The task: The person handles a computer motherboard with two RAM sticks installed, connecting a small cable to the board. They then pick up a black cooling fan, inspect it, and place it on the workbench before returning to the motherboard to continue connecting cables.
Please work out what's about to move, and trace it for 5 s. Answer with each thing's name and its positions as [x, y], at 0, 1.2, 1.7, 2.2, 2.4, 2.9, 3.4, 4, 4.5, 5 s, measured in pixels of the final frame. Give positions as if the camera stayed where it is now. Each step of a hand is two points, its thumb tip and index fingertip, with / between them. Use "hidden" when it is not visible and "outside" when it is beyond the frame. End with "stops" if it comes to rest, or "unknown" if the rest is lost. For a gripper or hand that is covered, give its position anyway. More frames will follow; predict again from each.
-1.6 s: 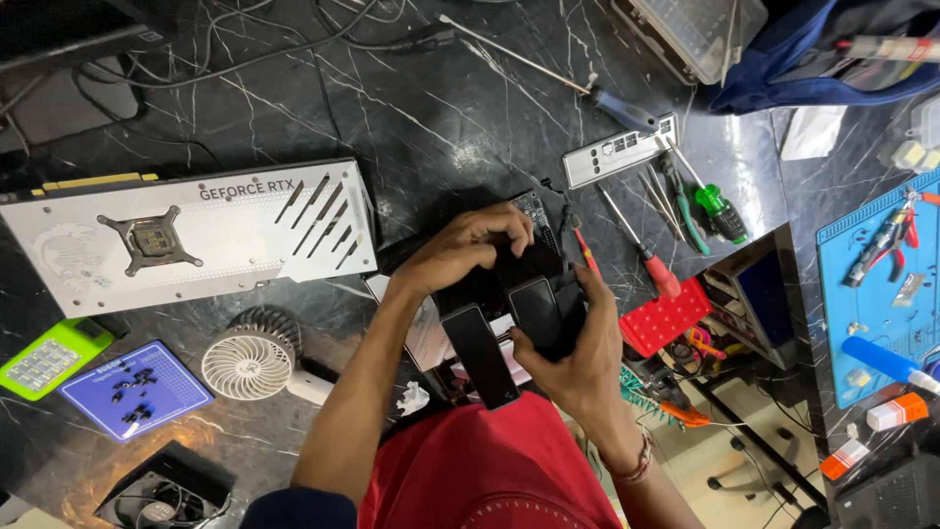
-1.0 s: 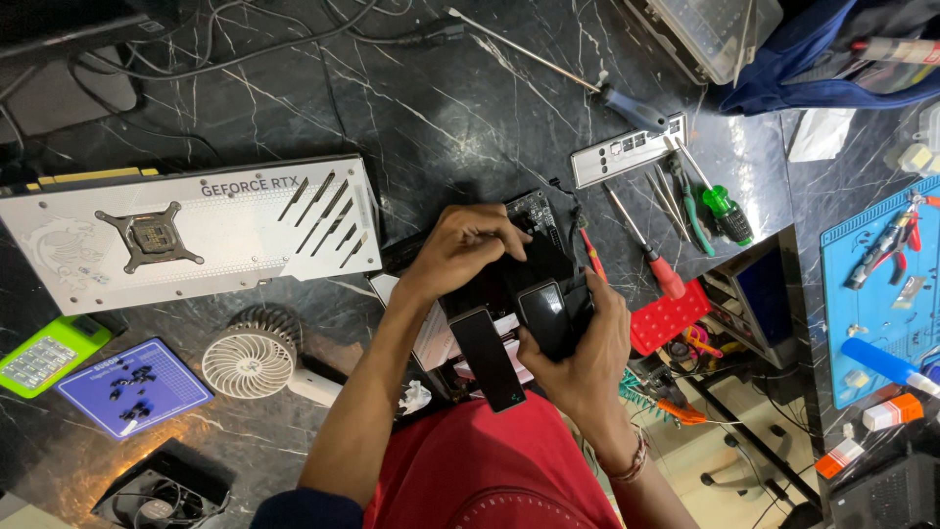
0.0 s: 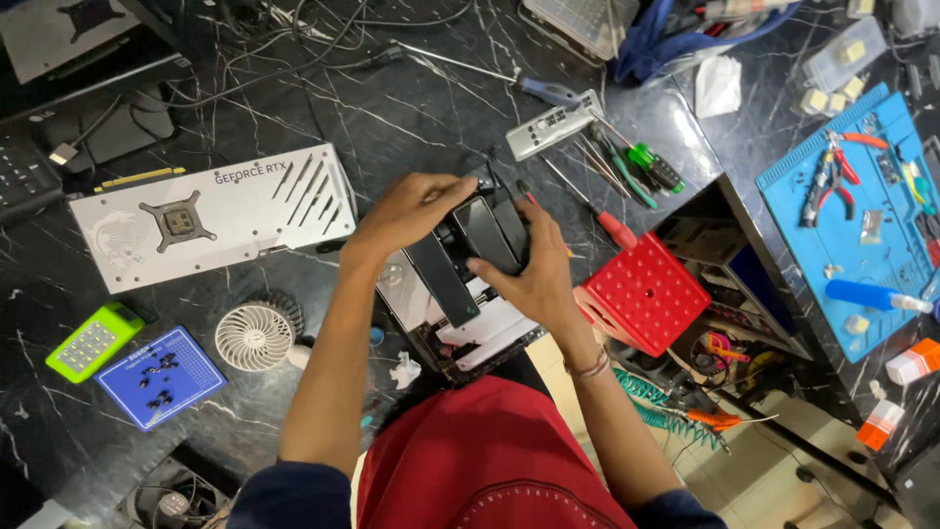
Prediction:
thin black fan cable with connector: [496, 165] [496, 165] [496, 165] [496, 165] [496, 165] [486, 158] [483, 171] [467, 161] [462, 157] [446, 153]
left hand: [469, 181]/[471, 193] [540, 277]/[482, 195] [537, 281]/[482, 196] [534, 284]/[497, 192] [534, 285]/[497, 192] [560, 241]/[502, 193] [494, 191]/[480, 183] [461, 184]/[444, 186] [477, 184]/[458, 196] [480, 172]/[466, 186]
right hand: [475, 266]/[518, 203] [537, 280]/[501, 187] [535, 279]/[494, 184] [542, 282]/[491, 187] [541, 276]/[492, 187] [522, 180]/[505, 153] [495, 167]/[479, 152] [480, 163]/[467, 158] [469, 162]/[458, 162] [453, 157]/[446, 154]

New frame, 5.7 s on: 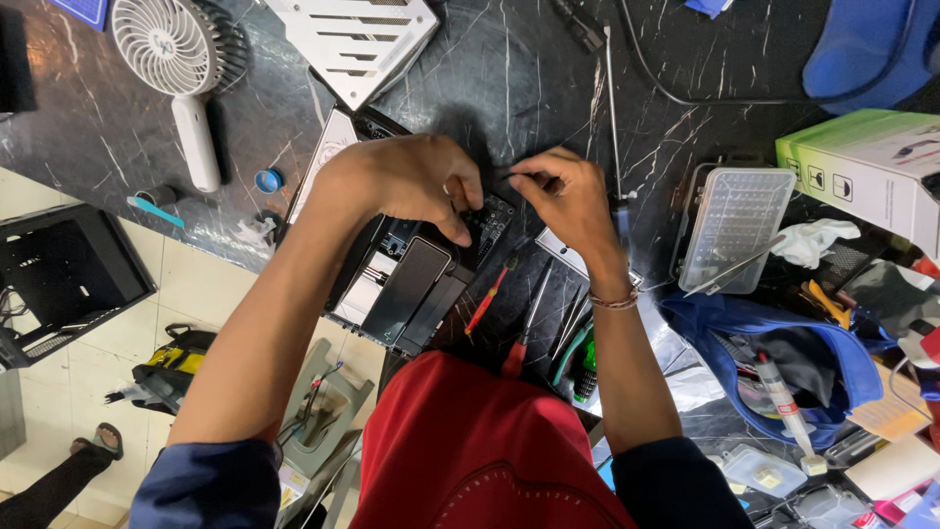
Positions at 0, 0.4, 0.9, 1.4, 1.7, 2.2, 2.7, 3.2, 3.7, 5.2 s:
thin black fan cable with connector: [496, 176] [498, 198] [495, 193] [491, 204] [495, 201] [475, 201] [479, 194] stops
left hand: [467, 244]/[471, 209] [480, 238]/[471, 227] [479, 233]/[463, 215] [482, 228]/[474, 223] [484, 217]/[478, 206] [470, 191]/[471, 191] [471, 182]/[464, 182] [469, 182]/[465, 186] [467, 179]/[467, 187] [463, 178]/[472, 181]
right hand: [512, 180]/[510, 170] [515, 204]/[509, 193] [504, 197]/[498, 186] [508, 201]/[501, 188] [505, 201]/[504, 189] [497, 197]/[497, 181] [486, 199]/[484, 187] [488, 197]/[482, 188] [487, 197]/[482, 192] [481, 200]/[481, 200]

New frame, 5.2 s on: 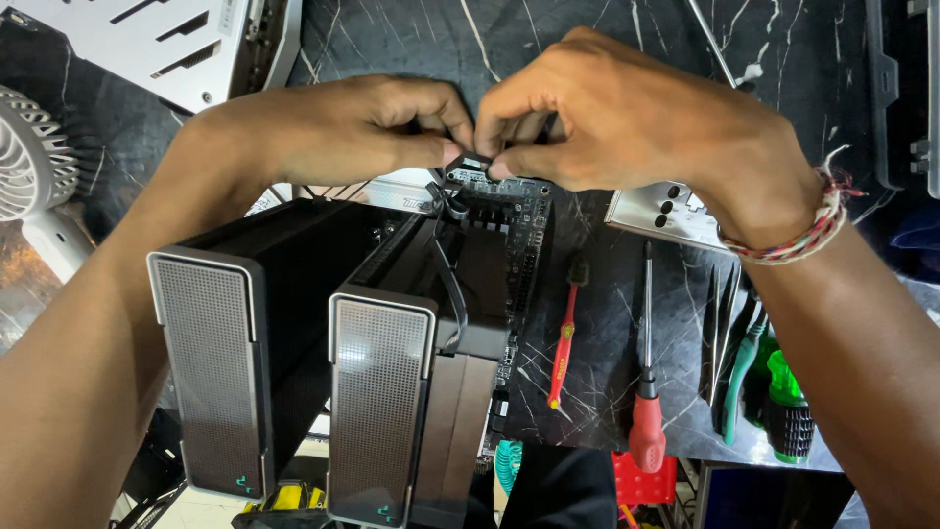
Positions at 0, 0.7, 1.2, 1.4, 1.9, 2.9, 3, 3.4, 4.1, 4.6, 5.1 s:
thin black fan cable with connector: [463, 162] [460, 168] [461, 177] [461, 172] [462, 174] [460, 181] [461, 180] [463, 179] [460, 184] [463, 180] [467, 180]
right hand: [486, 175]/[487, 176] [490, 169]/[499, 183] [506, 162]/[504, 179] [503, 163]/[497, 176] [498, 165]/[488, 177] [521, 167]/[514, 186] [529, 165]/[504, 184] [512, 174]/[496, 188] [550, 161]/[529, 194] [531, 162]/[509, 192] [511, 168]/[490, 184]

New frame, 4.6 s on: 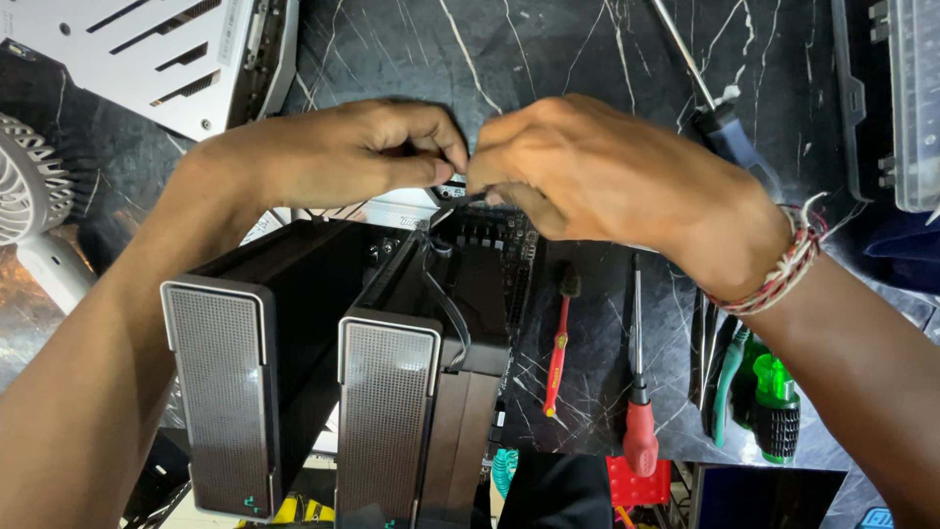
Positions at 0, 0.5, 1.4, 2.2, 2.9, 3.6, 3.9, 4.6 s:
thin black fan cable with connector: [460, 201] [464, 201] [491, 237] [479, 168] [478, 187] [495, 161] hidden hidden
left hand: [440, 175]/[463, 177] [445, 171]/[466, 176] [467, 271]/[438, 247] [452, 156]/[450, 136] [464, 175]/[447, 144] [455, 113]/[456, 126] [45, 397]/[110, 361] outside
right hand: [525, 183]/[505, 213] [506, 190]/[486, 205] [536, 234]/[499, 180] [494, 188]/[486, 171] [482, 198]/[486, 178] [505, 159]/[495, 153] [427, 184]/[427, 145] outside

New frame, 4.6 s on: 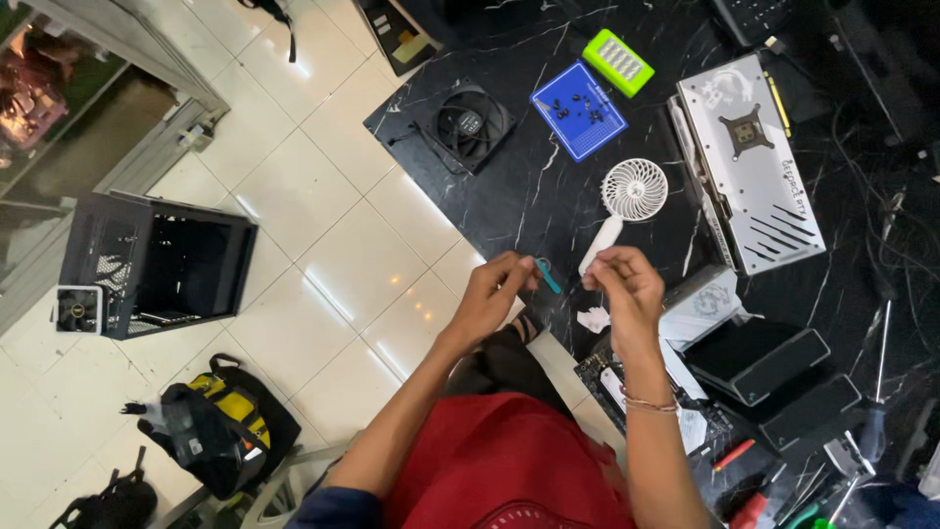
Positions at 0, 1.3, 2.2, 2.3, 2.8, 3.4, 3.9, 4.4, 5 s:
black cooling fan: [468, 126] [580, 189] [775, 433] [794, 431] [901, 434] [925, 436] [930, 429] outside outside
left hand: [533, 259]/[541, 281] [543, 149]/[551, 134] [759, 398]/[769, 381] [785, 388]/[792, 379] [913, 380]/[939, 383] outside outside outside [857, 354]/[864, 350]
right hand: [596, 262]/[600, 254] [604, 222]/[609, 232] [795, 504]/[812, 513] [818, 504]/[831, 510] [885, 491]/[911, 511] [900, 504]/[907, 508] [906, 471]/[936, 488] outside outside

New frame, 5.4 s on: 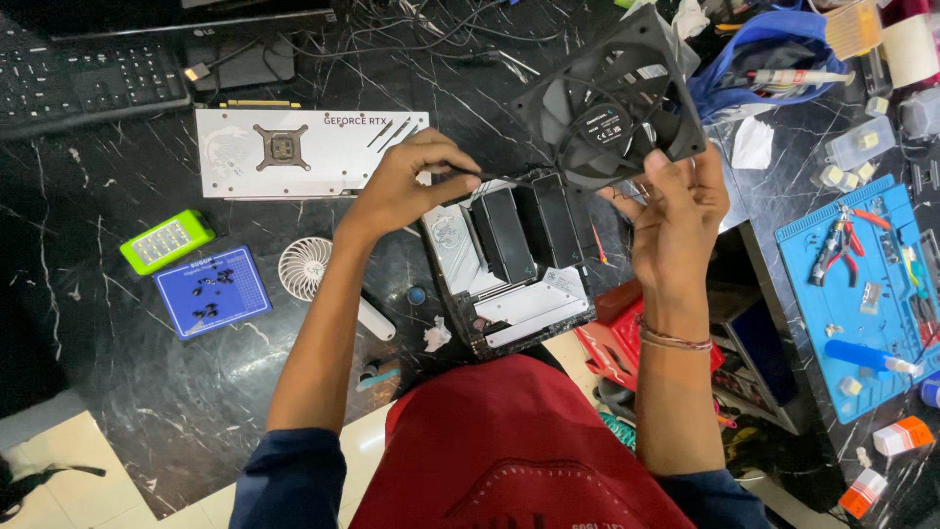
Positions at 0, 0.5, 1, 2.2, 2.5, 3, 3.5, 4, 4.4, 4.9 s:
black cooling fan: [608, 109] [609, 117] [611, 106] [578, 156] [570, 151] [563, 153] [554, 196] [556, 208] [555, 209] [522, 188]
left hand: [479, 185]/[480, 168] [508, 164]/[500, 90] [521, 161]/[523, 95] [526, 148]/[524, 112] [529, 144]/[527, 109] [522, 147]/[528, 96] [515, 153]/[537, 127] [524, 163]/[547, 141] [520, 167]/[544, 145] [492, 142]/[513, 115]
right hand: [655, 160]/[673, 141] [643, 161]/[647, 142] [630, 160]/[634, 170] [574, 187]/[679, 149] [610, 197]/[621, 195] [585, 220]/[604, 218] [541, 263]/[555, 263] [530, 273]/[542, 273] [533, 272]/[544, 273] [512, 255]/[522, 256]

